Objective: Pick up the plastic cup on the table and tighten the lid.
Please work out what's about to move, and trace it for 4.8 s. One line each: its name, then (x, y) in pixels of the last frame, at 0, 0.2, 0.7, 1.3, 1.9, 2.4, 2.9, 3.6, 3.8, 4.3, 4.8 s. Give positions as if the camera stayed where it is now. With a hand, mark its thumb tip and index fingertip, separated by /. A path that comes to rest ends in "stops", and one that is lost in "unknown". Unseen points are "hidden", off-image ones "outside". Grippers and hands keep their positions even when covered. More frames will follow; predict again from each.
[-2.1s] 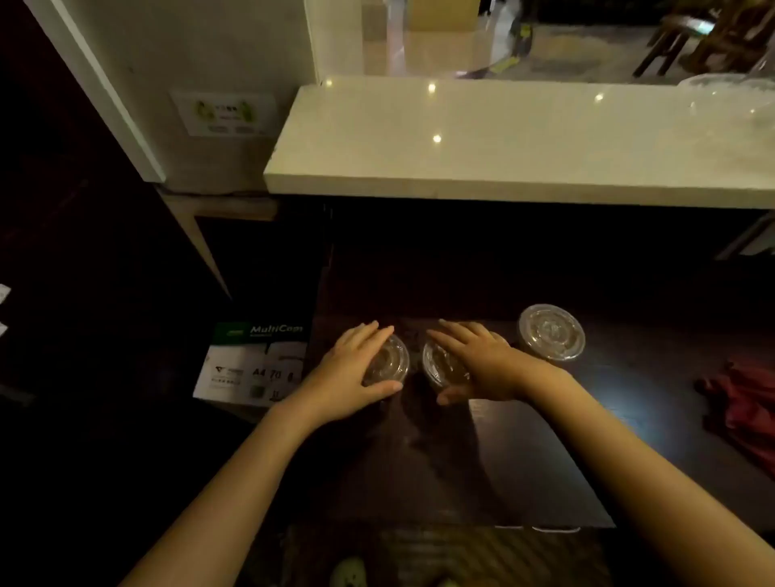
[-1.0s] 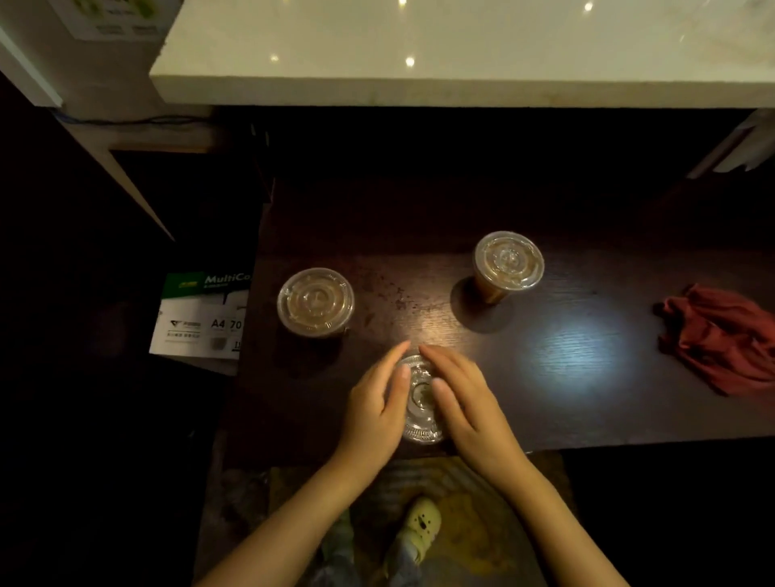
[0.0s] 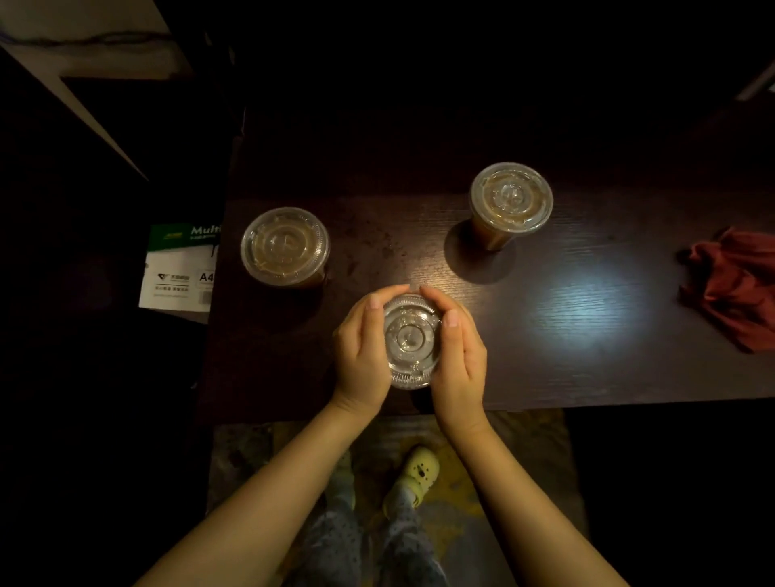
lidded plastic cup of orange drink: (411, 340) (420, 327) (431, 329) (435, 322) (440, 312) (439, 311) (434, 311) (423, 311) stops
left hand: (374, 295)/(407, 286) (383, 267)/(415, 262) (401, 299)/(415, 274) (417, 282)/(423, 262) (483, 315)/(459, 265) (477, 320)/(456, 285) (460, 348)/(442, 253) (451, 349)/(434, 245) (444, 350)/(437, 258) (455, 350)/(431, 241) (447, 352)/(442, 259)
right hand: (451, 309)/(427, 283) (465, 313)/(453, 279) (470, 277)/(425, 267) (467, 286)/(435, 266) (419, 348)/(422, 297) (417, 346)/(425, 293) (404, 354)/(431, 295) (400, 345)/(415, 297) (402, 349)/(414, 293) (401, 337)/(415, 287) (410, 344)/(414, 288)

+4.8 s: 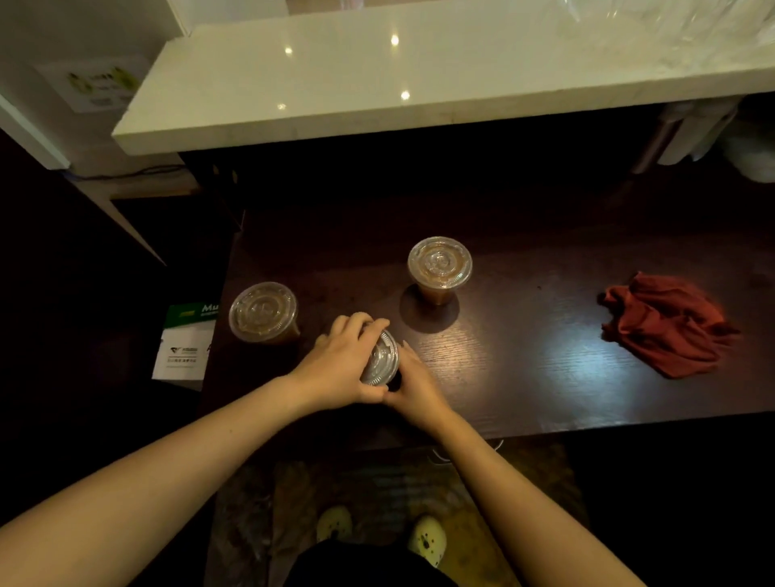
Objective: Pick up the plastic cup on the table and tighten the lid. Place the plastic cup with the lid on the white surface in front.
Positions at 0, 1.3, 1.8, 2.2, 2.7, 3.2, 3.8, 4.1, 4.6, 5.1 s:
lidded plastic cup of orange drink: (375, 361) outside outside outside (290, 15) (304, 86) (308, 123) (315, 146) (309, 155) (308, 142)
left hand: (392, 390)/(387, 314) outside outside outside outside (283, 52)/(286, 52) (271, 83)/(302, 106) (272, 89)/(308, 116) (286, 154)/(293, 121) (239, 105)/(315, 171)
right hand: (367, 387)/(370, 340) outside/(358, 21) outside outside outside/(304, 5) (320, 9)/(303, 88) (325, 63)/(320, 110) (316, 89)/(326, 130) (317, 100)/(318, 145) (294, 88)/(310, 112)

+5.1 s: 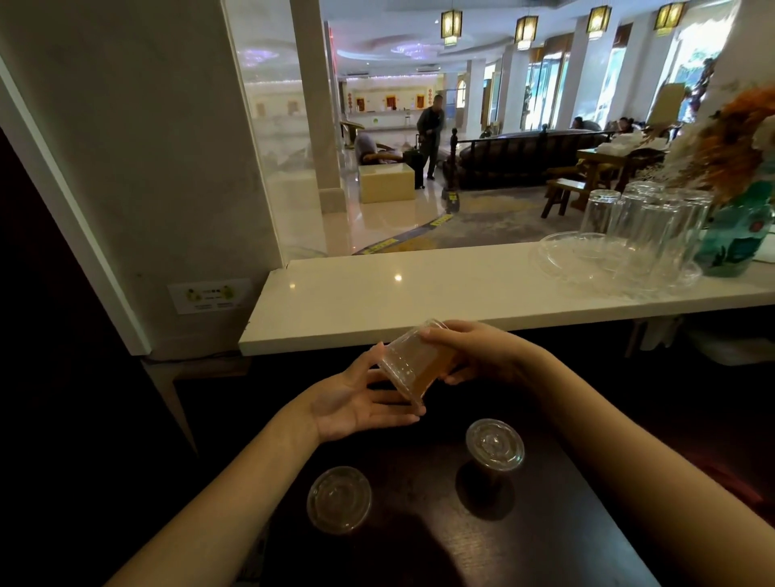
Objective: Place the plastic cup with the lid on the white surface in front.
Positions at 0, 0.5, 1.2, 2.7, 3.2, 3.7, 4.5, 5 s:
lidded plastic cup of orange drink: (419, 361) (395, 301) (413, 276) (417, 256) (366, 243) (347, 268) (343, 287) (338, 277)
left hand: (392, 346)/(412, 376) (378, 321)/(408, 303) (391, 282)/(409, 273) (448, 235)/(426, 213) (389, 216)/(361, 219) (356, 255)/(341, 243) (350, 274)/(334, 256) (340, 259)/(334, 240)
right hand: (416, 330)/(413, 337) (368, 274)/(379, 260) (424, 260)/(426, 235) (405, 265)/(417, 241) (352, 247)/(367, 220) (332, 273)/(342, 250) (335, 294)/(344, 271) (365, 294)/(373, 272)

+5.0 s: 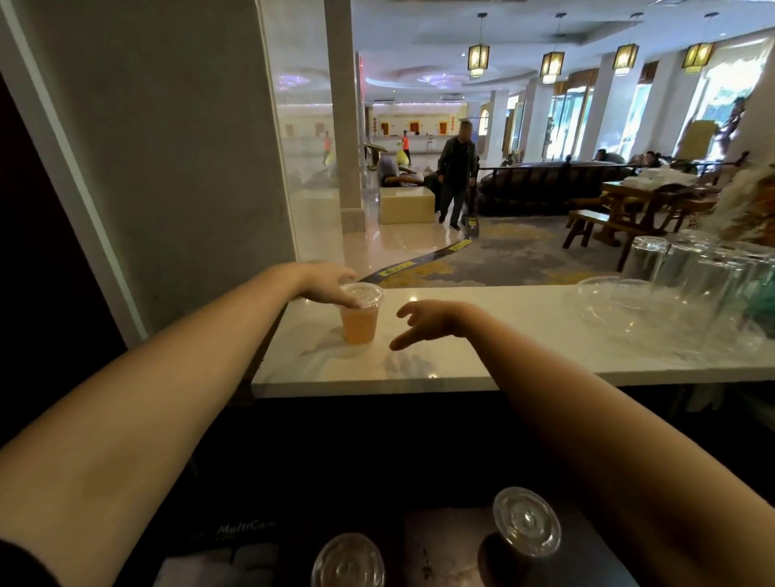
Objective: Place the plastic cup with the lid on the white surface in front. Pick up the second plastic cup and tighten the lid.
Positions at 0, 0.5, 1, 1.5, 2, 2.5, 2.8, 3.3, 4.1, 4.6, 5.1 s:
lidded plastic cup of dark brown drink: (349, 564) (349, 564) (349, 564) (348, 585) (358, 586) outside outside outside outside outside outside
left hand: (365, 304)/(359, 280) (346, 465)/(346, 412) (333, 531)/(326, 507) (312, 555)/(328, 528) (324, 551)/(342, 525) (367, 510)/(390, 504) (352, 509)/(379, 506) (376, 554)/(396, 534) (414, 519)/(414, 519) outside/(440, 544) outside/(441, 536)
right hand: (389, 342)/(398, 316) (389, 483)/(372, 420) (362, 545)/(355, 524) (370, 535)/(342, 538) (381, 539)/(355, 536) outside/(438, 564) (467, 571)/(444, 548) (436, 544)/(403, 546) outside/(449, 572) outside/(414, 584) outside/(414, 572)

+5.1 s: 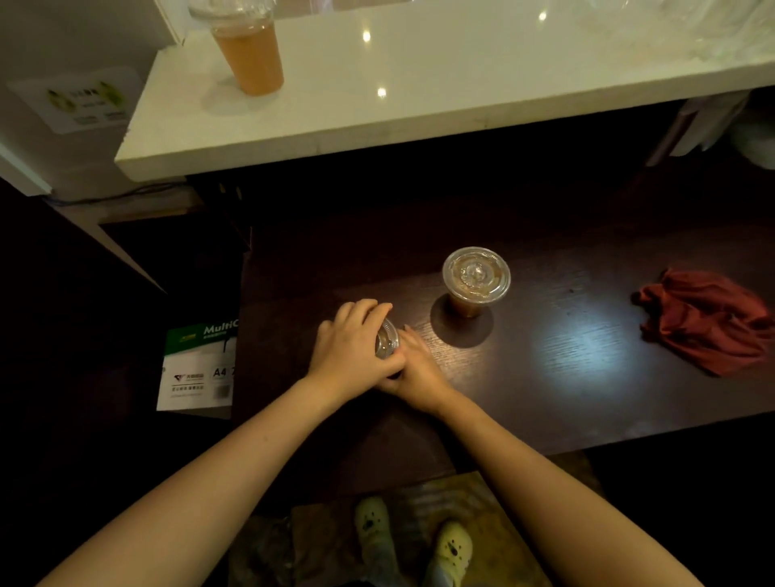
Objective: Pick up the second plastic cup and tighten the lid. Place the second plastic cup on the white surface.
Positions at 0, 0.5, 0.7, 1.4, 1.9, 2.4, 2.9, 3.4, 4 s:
lidded plastic cup of dark brown drink: (377, 341) (363, 272) (342, 186) outside outside outside outside outside (238, 55)
left hand: (404, 347)/(389, 297) (394, 291)/(369, 205) (374, 192)/(361, 91) outside unknown
right hand: (365, 377)/(366, 329) (343, 327)/(360, 275) (370, 208)/(343, 203) outside outside outside outside outside/(243, 8) (279, 20)/(266, 69)

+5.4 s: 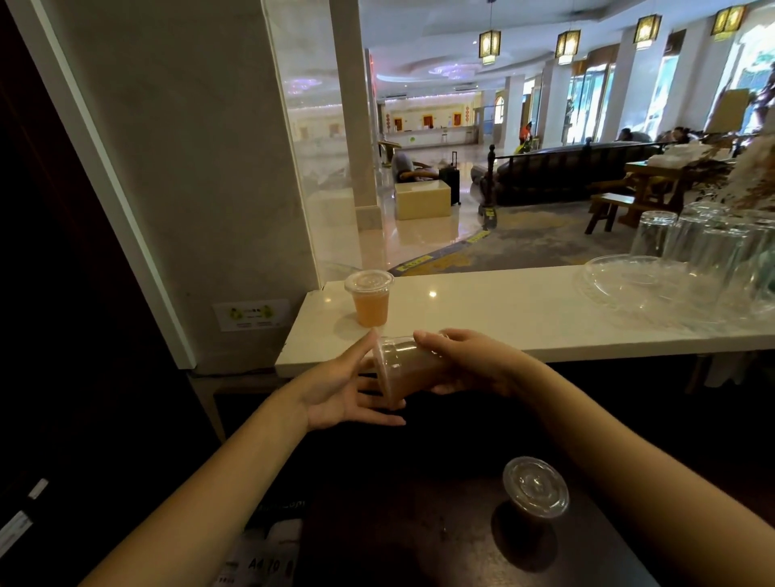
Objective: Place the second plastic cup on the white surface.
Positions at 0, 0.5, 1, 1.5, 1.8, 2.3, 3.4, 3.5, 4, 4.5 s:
lidded plastic cup of dark brown drink: (411, 367) (384, 315) (395, 333) (409, 335) (418, 333) (425, 320) (439, 276) (439, 282) (444, 295) (445, 296)
left hand: (381, 334)/(404, 363) (356, 337)/(397, 323) (375, 353)/(411, 338) (454, 299)/(408, 307) (457, 299)/(410, 304) (453, 295)/(410, 299) (461, 267)/(435, 259) (461, 276)/(429, 270) (458, 293)/(427, 284) (458, 293)/(437, 283)
right hand: (410, 333)/(412, 352) (359, 298)/(375, 262) (380, 315)/(391, 285) (398, 352)/(403, 325) (406, 347)/(412, 317) (417, 341)/(427, 307) (435, 298)/(440, 274) (435, 305)/(441, 282) (437, 316)/(445, 290) (440, 316)/(448, 293)

